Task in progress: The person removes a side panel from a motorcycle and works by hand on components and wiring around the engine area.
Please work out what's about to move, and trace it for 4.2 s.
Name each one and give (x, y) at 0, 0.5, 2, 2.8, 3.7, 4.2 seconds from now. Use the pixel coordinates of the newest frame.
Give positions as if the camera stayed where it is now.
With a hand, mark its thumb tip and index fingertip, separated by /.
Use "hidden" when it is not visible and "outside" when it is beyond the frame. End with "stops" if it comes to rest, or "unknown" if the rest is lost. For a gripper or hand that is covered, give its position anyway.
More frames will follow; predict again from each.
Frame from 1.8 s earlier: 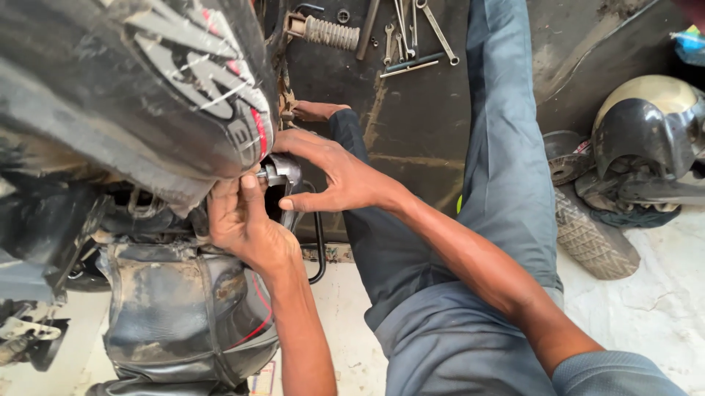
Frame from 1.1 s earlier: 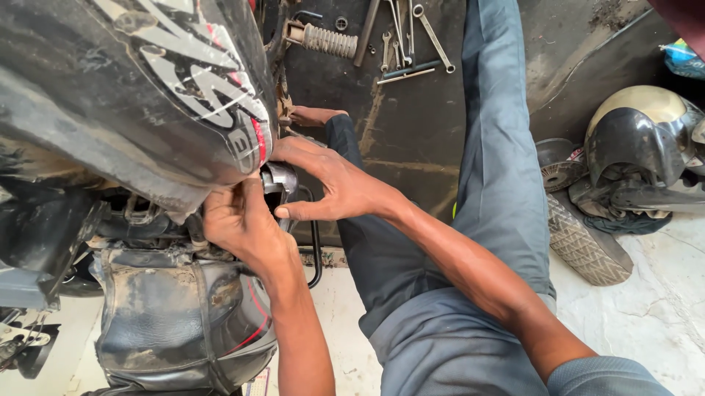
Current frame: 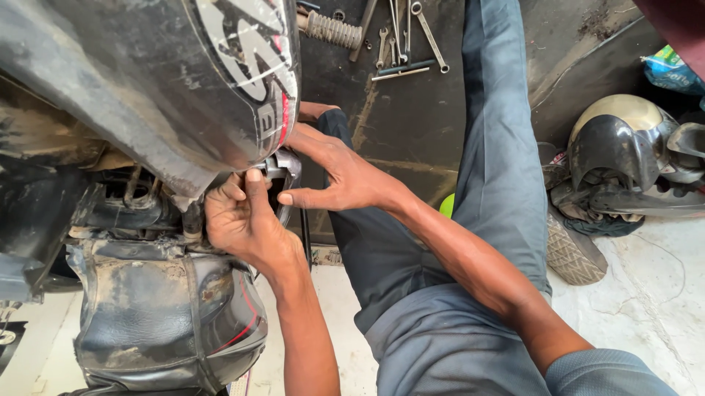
black and silver motorcycle side panel: (285, 185) (276, 186) (298, 247) (299, 263) (298, 174) (298, 174)
left hand: (255, 174)/(249, 191) (243, 185)/(242, 207) (206, 177)/(146, 167) (209, 181)/(157, 172) (215, 187)/(159, 175) (212, 185)/(153, 169)
right hand: (286, 203)/(267, 134) (278, 201)/(259, 134) (261, 188)/(237, 157) (252, 190)/(229, 162) (218, 173)/(221, 155) (243, 183)/(244, 173)

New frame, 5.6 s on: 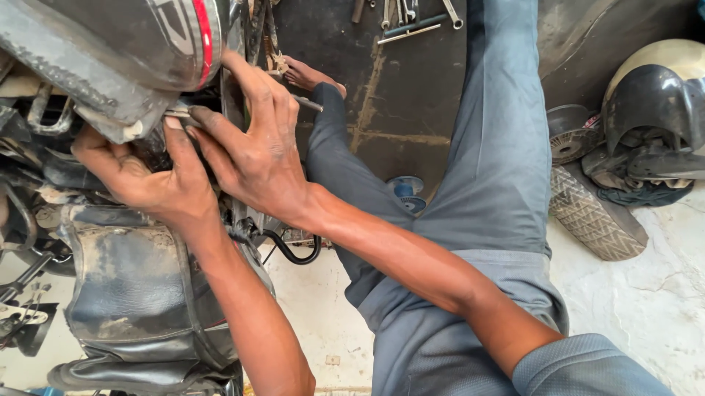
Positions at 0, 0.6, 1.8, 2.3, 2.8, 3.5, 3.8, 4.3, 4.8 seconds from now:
left hand: (165, 119)/(110, 115) (164, 116)/(109, 118) (149, 161)/(99, 113) (143, 153)/(108, 107) (140, 155)/(102, 106) (140, 154)/(94, 105) (143, 152)/(96, 107) (138, 155)/(99, 110) (143, 154)/(105, 109)
right hand: (197, 131)/(196, 107) (180, 131)/(180, 113) (181, 124)/(183, 92) (186, 126)/(179, 111) (180, 128)/(171, 111) (178, 124)/(169, 106) (179, 120)/(179, 100) (178, 118)/(184, 82) (178, 121)/(193, 84)

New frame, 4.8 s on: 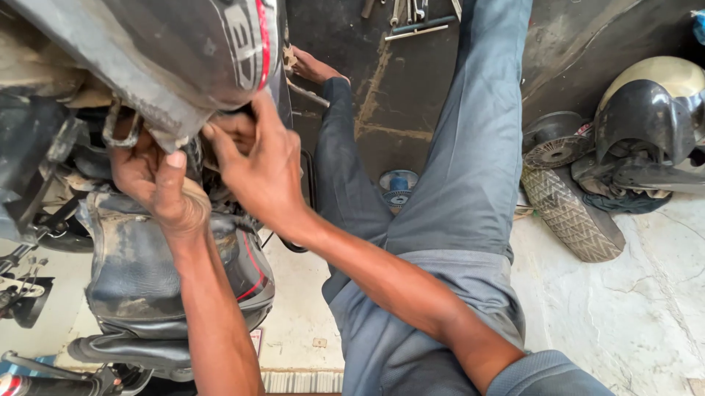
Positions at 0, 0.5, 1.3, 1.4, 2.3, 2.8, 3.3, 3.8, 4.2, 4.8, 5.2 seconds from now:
left hand: (177, 155)/(140, 110) (175, 155)/(152, 111) (176, 157)/(138, 111) (176, 157)/(139, 110) (127, 132)/(115, 114) (143, 111)/(131, 88) (148, 124)/(130, 100) (160, 109)/(141, 85) (159, 111)/(146, 90) (145, 123)/(130, 99) (163, 122)/(144, 92)
right hand: (211, 127)/(226, 94) (211, 132)/(224, 105) (215, 147)/(218, 115) (210, 150)/(222, 116) (211, 169)/(218, 147) (209, 172)/(226, 129) (209, 178)/(217, 149) (212, 168)/(232, 127) (217, 162)/(232, 125) (210, 172)/(225, 134) (215, 171)/(227, 131)

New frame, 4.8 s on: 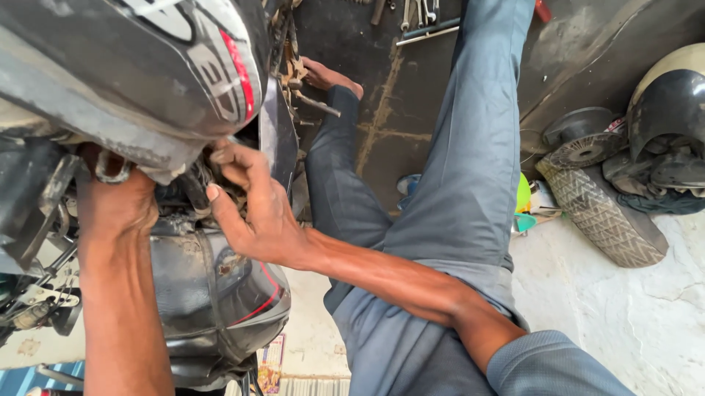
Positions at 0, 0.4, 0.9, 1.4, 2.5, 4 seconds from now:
black and silver motorcycle side panel: (279, 137) (279, 137) (279, 137) (279, 137) (279, 137) (254, 191)
left hand: (156, 145)/(141, 123) (173, 143)/(153, 115) (159, 137)/(144, 111) (155, 131)/(144, 107) (153, 165)/(166, 151) (209, 157)/(148, 133)
right hand: (216, 193)/(229, 154) (220, 192)/(232, 151) (219, 202)/(234, 154) (209, 208)/(225, 151) (217, 213)/(224, 138) (239, 155)/(235, 114)

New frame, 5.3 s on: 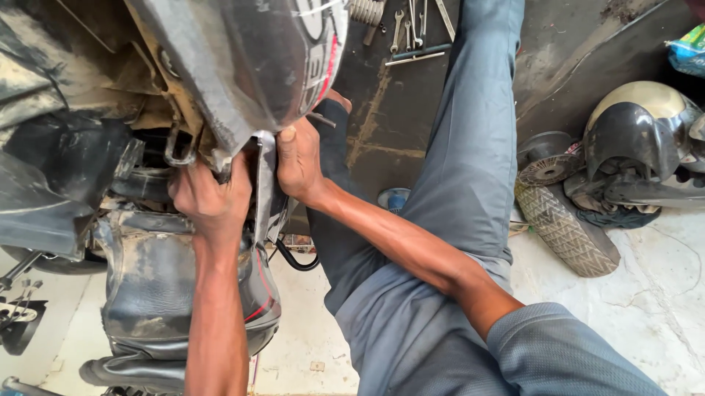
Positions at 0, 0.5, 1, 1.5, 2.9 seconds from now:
black and silver motorcycle side panel: (268, 187) (259, 190) (263, 199) (269, 185) (284, 172)
left hand: (234, 139)/(208, 133) (237, 149)/(216, 133) (279, 187)/(211, 135) (258, 171)/(201, 141) (219, 148)/(229, 129)
right hand: (289, 128)/(264, 107) (276, 133)/(256, 110) (276, 127)/(254, 92) (267, 101)/(256, 80) (322, 69)/(320, 55)

